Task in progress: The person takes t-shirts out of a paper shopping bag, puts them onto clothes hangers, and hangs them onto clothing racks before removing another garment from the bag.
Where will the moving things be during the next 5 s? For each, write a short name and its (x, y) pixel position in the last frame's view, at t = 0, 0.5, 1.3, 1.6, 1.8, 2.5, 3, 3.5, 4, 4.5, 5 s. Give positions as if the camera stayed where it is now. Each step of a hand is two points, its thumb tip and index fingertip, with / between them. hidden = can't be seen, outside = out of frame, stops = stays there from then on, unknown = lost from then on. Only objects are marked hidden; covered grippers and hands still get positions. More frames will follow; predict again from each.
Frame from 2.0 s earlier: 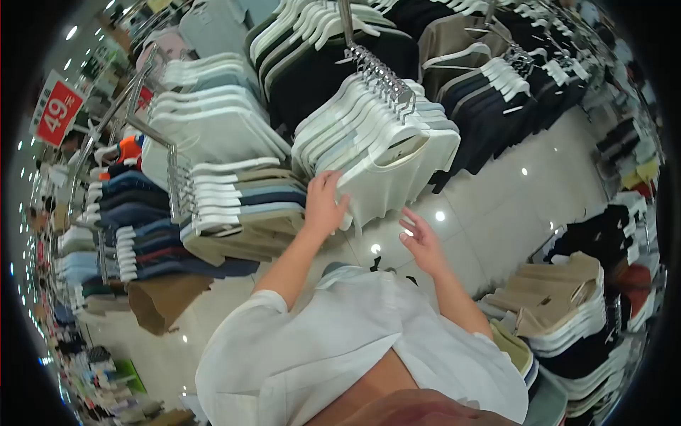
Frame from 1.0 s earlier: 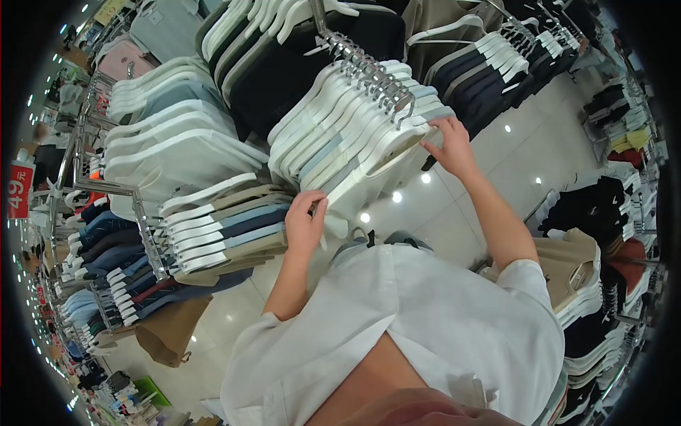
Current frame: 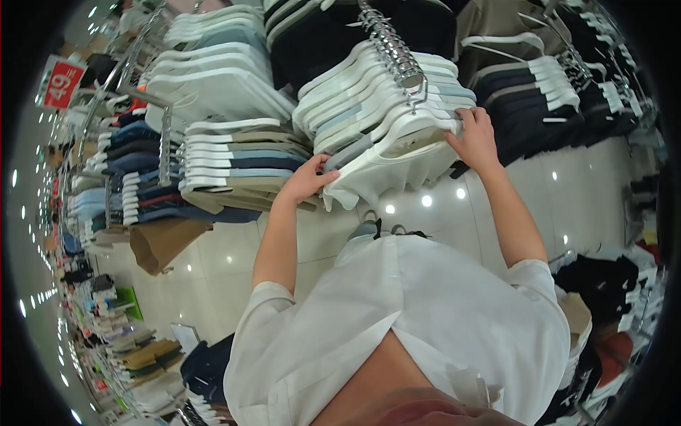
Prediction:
white t-shirt on a hanger: (398, 168) (392, 169) (401, 160) (397, 161) (395, 160) (402, 162) (400, 162) (379, 159) stops
left hand: (341, 172)/(334, 160) (324, 162)/(305, 149) (324, 143)/(309, 134) (323, 149)/(298, 136) (311, 140)/(292, 131) (302, 113)/(306, 110) (318, 164)/(306, 153) (326, 184)/(297, 169) (278, 229)/(256, 208) (212, 289)/(190, 268) (195, 320)/(179, 300)
right hand: (450, 134)/(458, 112) (443, 142)/(451, 118) (468, 104)/(469, 95) (462, 114)/(461, 104) (464, 107)/(464, 101) (467, 92)/(461, 91) (472, 110)/(471, 104) (484, 129)/(486, 120) (359, 153)/(373, 124) (214, 277)/(195, 251) (187, 298)/(169, 284)

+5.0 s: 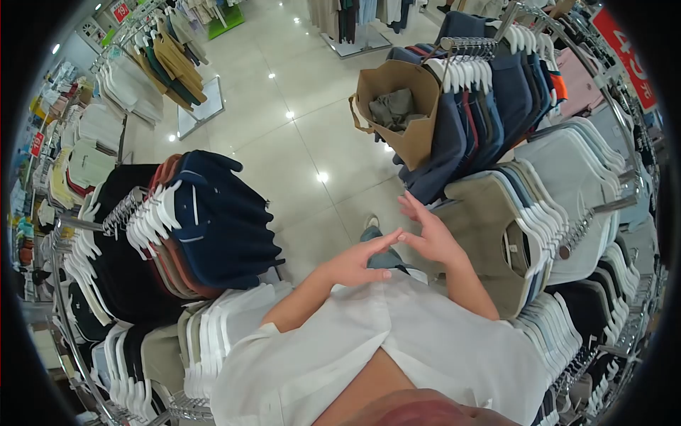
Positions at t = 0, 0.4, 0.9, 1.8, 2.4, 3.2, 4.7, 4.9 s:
gray-green t-shirt: (393, 109) (393, 109) (393, 109) (406, 110) (413, 127) (397, 78) (422, 234) (432, 267)
left hand: (390, 276)/(401, 229) (376, 175)/(380, 130) (355, 97)/(360, 78) (353, 89)/(355, 89) (352, 89)/(355, 89) (355, 81)/(365, 95) (422, 216)/(436, 229) (425, 253)/(438, 258)
right hand: (401, 236)/(408, 192) (380, 142)/(384, 102) (373, 126)/(379, 107) (377, 117)/(398, 102) (391, 114)/(403, 113) (394, 81)/(403, 86) (420, 277)/(431, 250) (423, 294)/(433, 266)

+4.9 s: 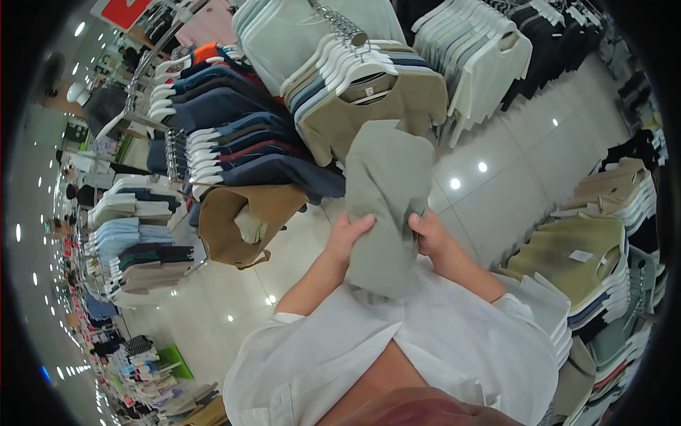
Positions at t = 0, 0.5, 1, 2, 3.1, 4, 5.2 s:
gray-green t-shirt: (386, 200) (414, 152) (378, 131) (334, 126) (448, 93) (433, 131) (452, 134)
left hand: (369, 215)/(376, 193) (396, 187)/(388, 144) (371, 147)/(369, 125) (340, 142)/(335, 128) (457, 147)/(423, 108) (421, 150)/(417, 138) (430, 131)/(431, 120)
right hand: (411, 214)/(387, 195) (401, 197)/(407, 168) (401, 162)/(397, 141) (374, 153)/(366, 131) (457, 118)/(447, 109) (459, 126)/(454, 105) (467, 129)/(459, 118)

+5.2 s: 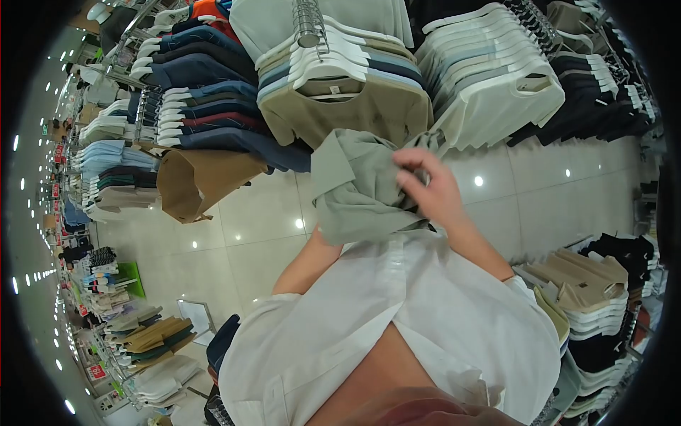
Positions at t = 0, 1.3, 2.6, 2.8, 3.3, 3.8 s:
gray-green t-shirt: (364, 186) (328, 193) (402, 182) (409, 173) (397, 176) (386, 178)
left hand: (357, 165)/(371, 150) (299, 154)/(311, 134) (351, 186)/(347, 170) (381, 196)/(372, 160) (378, 168)/(385, 160) (380, 176)/(382, 161)
right hand: (398, 180)/(397, 163) (403, 163)/(391, 169) (436, 159)/(433, 138) (419, 164)/(420, 143) (388, 217)/(378, 181) (404, 199)/(397, 160)

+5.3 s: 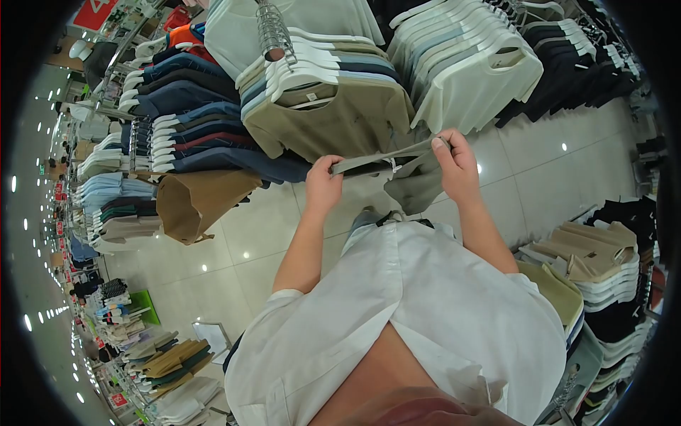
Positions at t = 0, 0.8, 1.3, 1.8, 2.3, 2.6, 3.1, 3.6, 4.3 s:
gray-green t-shirt: (406, 176) (349, 172) (298, 166) (277, 134) (258, 122) (256, 121) (242, 128) (239, 133) (263, 160)
white plastic hanger: (314, 36) (314, 36) (314, 36) (314, 36) (302, 51) (294, 53) (308, 30) (356, 6) (357, 77)
left hand: (339, 174)/(342, 162) (307, 168)/(308, 161) (263, 167)/(261, 154) (246, 146)/(240, 127) (234, 147)/(226, 125) (229, 143)/(220, 126) (208, 103)/(209, 94) (211, 85)/(210, 80) (223, 91)/(218, 88)
right hand: (433, 141)/(433, 145) (374, 151)/(385, 150) (338, 132)/(346, 131) (336, 66)/(341, 64) (329, 38)/(329, 31) (322, 38)/(320, 34) (334, 24)/(336, 18) (387, 35)/(394, 36) (415, 112)/(404, 99)

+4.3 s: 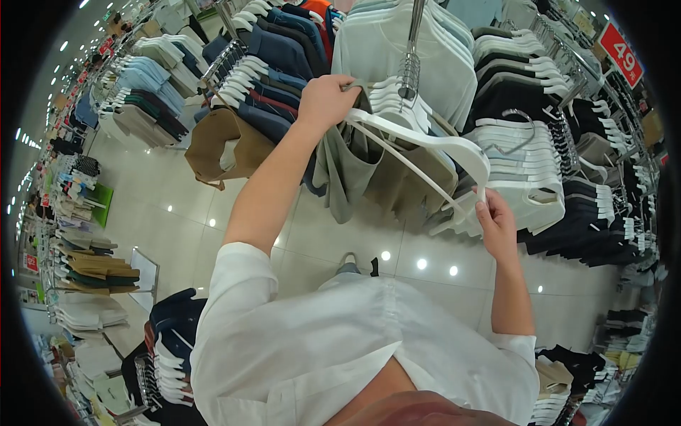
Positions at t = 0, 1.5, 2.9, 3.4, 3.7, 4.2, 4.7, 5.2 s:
gray-green t-shirt: (346, 162) (400, 193) (410, 193) (414, 196) (412, 200) (415, 194) (419, 179) (419, 173)
white plastic hanger: (442, 149) (463, 174) (431, 129) (452, 123) (435, 126) (445, 115) (447, 82) (449, 82)
left hand: (359, 89)/(352, 82) (400, 153)/(403, 131) (371, 143)/(362, 129) (352, 149)/(345, 127) (378, 151)/(373, 126) (385, 137)/(379, 116) (368, 104)/(373, 86) (381, 103)/(377, 81)
right hand: (477, 202)/(473, 189) (465, 237)/(459, 224) (486, 182)/(489, 165) (496, 172)/(500, 156) (485, 170)/(488, 155) (478, 162)/(483, 142) (496, 135)/(500, 127) (496, 127)/(495, 116)

